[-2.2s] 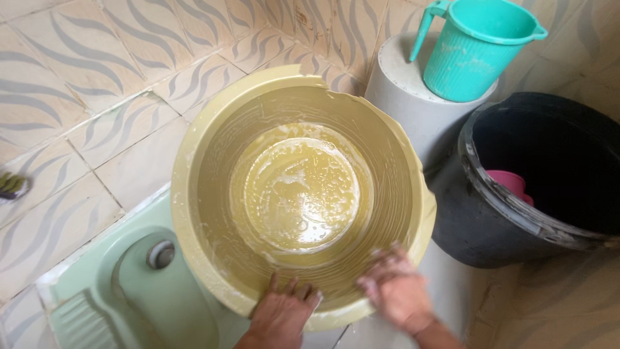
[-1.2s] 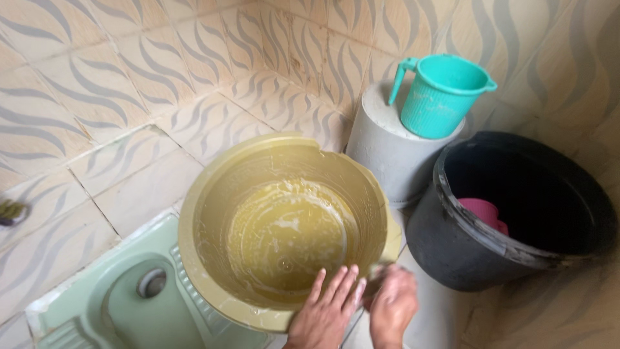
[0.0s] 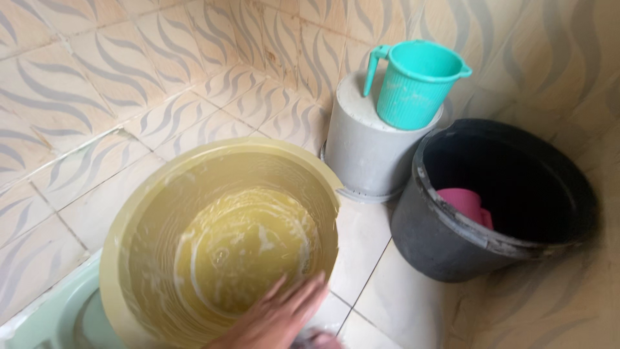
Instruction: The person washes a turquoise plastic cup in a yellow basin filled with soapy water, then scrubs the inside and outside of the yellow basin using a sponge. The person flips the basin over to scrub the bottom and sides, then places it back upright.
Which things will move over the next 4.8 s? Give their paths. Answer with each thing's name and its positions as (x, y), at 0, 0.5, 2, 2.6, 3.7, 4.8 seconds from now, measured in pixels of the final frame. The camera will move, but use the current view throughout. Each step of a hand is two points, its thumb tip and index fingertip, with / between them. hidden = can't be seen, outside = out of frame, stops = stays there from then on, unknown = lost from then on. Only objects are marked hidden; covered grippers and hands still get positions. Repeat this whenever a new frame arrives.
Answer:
yellow plastic basin: (223, 250) (240, 257) (243, 244) (240, 243) (222, 243) (238, 233)
soapy sponge: (315, 339) (330, 228) (350, 254) (342, 250) (329, 256) (327, 262)
left hand: (314, 341)/(314, 283) (303, 314)/(314, 271) (329, 316)/(337, 273) (329, 327)/(332, 300) (304, 324)/(311, 294) (303, 311)/(302, 281)
right hand: (371, 288)/(370, 279) (345, 253)/(344, 227) (347, 266)/(351, 244) (334, 265)/(331, 242) (322, 267)/(341, 240) (316, 271)/(325, 245)

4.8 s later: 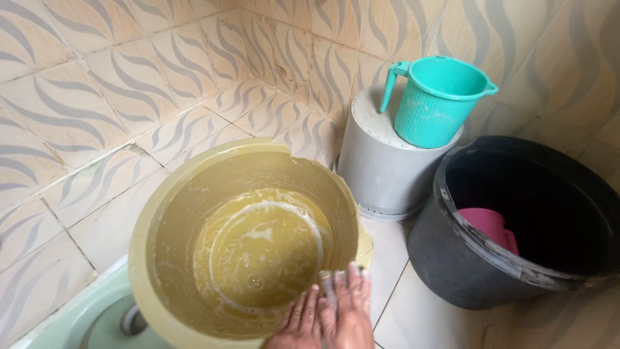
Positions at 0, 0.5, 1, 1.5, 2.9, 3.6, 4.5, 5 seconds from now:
yellow plastic basin: (250, 246) (271, 234) (313, 247) (311, 259) (331, 294) (327, 316) (332, 307) (327, 300)
soapy sponge: (344, 279) (373, 275) (320, 208) (263, 170) (312, 244) (316, 239) (329, 226) (335, 218)
left hand: (318, 331)/(316, 298) (304, 325)/(319, 288) (266, 228)/(270, 172) (208, 245)/(221, 215) (301, 284)/(280, 256) (299, 284)/(274, 259) (301, 283)/(268, 259) (300, 281)/(265, 256)
right hand: (332, 290)/(342, 261) (371, 276)/(383, 254) (308, 262)/(314, 210) (228, 228)/(240, 178) (314, 266)/(312, 233) (317, 253)/(322, 224) (310, 236)/(322, 210) (327, 233)/(326, 224)

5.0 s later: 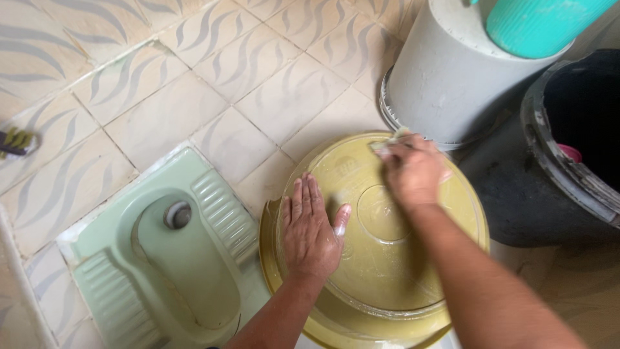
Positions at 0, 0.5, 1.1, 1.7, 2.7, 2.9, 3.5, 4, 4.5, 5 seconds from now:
yellow plastic basin: (378, 233) (378, 236) (378, 241) (379, 234) (381, 230) (384, 229) (379, 235) (388, 231) (388, 247) (391, 231)
soapy sponge: (390, 145) (345, 166) (421, 239) (439, 215) (359, 161) (348, 155) (459, 252) (462, 193) (381, 261) (456, 169)
left hand: (349, 210)/(309, 179) (341, 209)/(306, 179) (345, 211)/(315, 180) (350, 209)/(317, 178) (337, 202)/(311, 176) (344, 209)/(312, 179) (376, 228)/(378, 189) (391, 227)/(394, 186) (368, 213)/(359, 173) (366, 211)/(354, 171)
right hand: (378, 162)/(379, 152) (347, 176)/(342, 167) (399, 260)/(404, 211) (414, 229)/(420, 182) (336, 224)/(328, 186) (343, 166)/(342, 134) (458, 252)/(467, 220) (464, 195)/(459, 171) (340, 304)/(352, 260) (450, 182)/(460, 155)

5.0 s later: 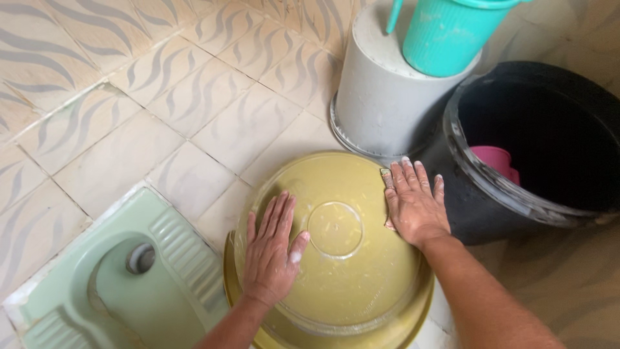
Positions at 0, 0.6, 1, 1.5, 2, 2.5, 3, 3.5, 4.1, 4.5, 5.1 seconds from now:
yellow plastic basin: (331, 250) (317, 253) (316, 246) (319, 249) (313, 245) (320, 240) (322, 247) (323, 245) (323, 244) (323, 258) (324, 254)
soapy sponge: (392, 179) (316, 271) (326, 176) (303, 244) (360, 206) (277, 169) (301, 201) (332, 244) (381, 174) (293, 313) (359, 235)
left hand: (306, 232)/(290, 194) (288, 221)/(278, 194) (288, 216)/(277, 190) (284, 216)/(270, 185) (292, 217)/(265, 187) (298, 215)/(269, 183) (297, 213)/(268, 183) (286, 213)/(260, 186) (303, 220)/(269, 186) (304, 227)/(271, 193) (342, 250)/(335, 211)
right hand: (388, 193)/(396, 165) (333, 290)/(306, 267) (313, 195)/(321, 163) (288, 289)/(285, 250) (339, 236)/(349, 184) (275, 220)/(269, 171) (288, 270)/(294, 222) (316, 289)/(314, 238) (370, 197)/(381, 167) (313, 343)/(303, 314) (350, 249)/(363, 210)

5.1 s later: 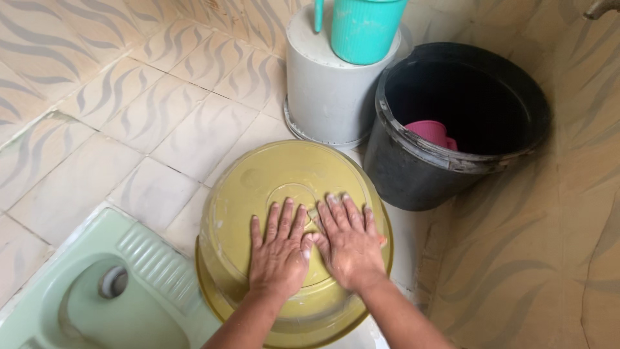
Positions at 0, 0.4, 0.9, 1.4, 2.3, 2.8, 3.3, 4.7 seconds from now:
yellow plastic basin: (295, 238) (303, 232) (300, 232) (305, 226) (285, 231) (275, 222) (281, 230) (290, 215)
soapy sponge: (322, 215) (381, 191) (369, 211) (349, 227) (299, 188) (229, 176) (321, 246) (289, 144)
left hand: (310, 232)/(300, 200) (328, 242)/(321, 212) (326, 243)/(321, 211) (324, 240)/(317, 217) (280, 228)/(266, 203) (275, 229)/(254, 203) (283, 225)/(260, 202) (291, 217)/(277, 184)
right hand: (315, 229)/(322, 193) (382, 190)/(382, 177) (371, 222)/(380, 203) (352, 241)/(368, 221) (287, 207)/(293, 172) (218, 199)/(217, 169) (290, 292)/(270, 269) (278, 150)/(288, 129)

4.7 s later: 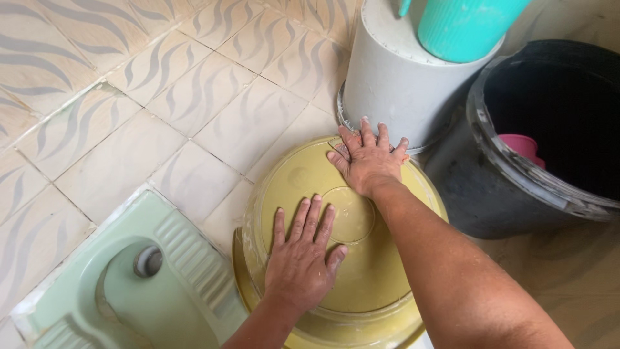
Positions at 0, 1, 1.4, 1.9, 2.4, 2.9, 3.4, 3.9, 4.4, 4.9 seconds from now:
yellow plastic basin: (344, 240) (350, 240) (343, 248) (345, 242) (347, 220) (342, 239) (345, 234) (345, 234) (345, 253) (364, 243)
soapy sponge: (345, 150) (381, 155) (391, 250) (390, 220) (288, 167) (422, 183) (318, 213) (403, 152) (348, 284) (444, 250)
left hand: (345, 243)/(331, 201) (349, 240)/(336, 198) (342, 236)/(325, 199) (337, 238)/(317, 196) (318, 235)/(289, 194) (327, 237)/(295, 199) (321, 232)/(286, 195) (330, 233)/(294, 195) (341, 232)/(317, 192) (402, 280)/(401, 229)
right hand: (332, 157)/(344, 132) (376, 165)/(383, 138) (377, 282)/(381, 237) (386, 235)/(394, 198) (269, 200)/(257, 173) (417, 190)/(432, 177) (301, 261)/(293, 216) (395, 156)/(407, 143) (343, 315)/(354, 274) (452, 262)/(438, 252)

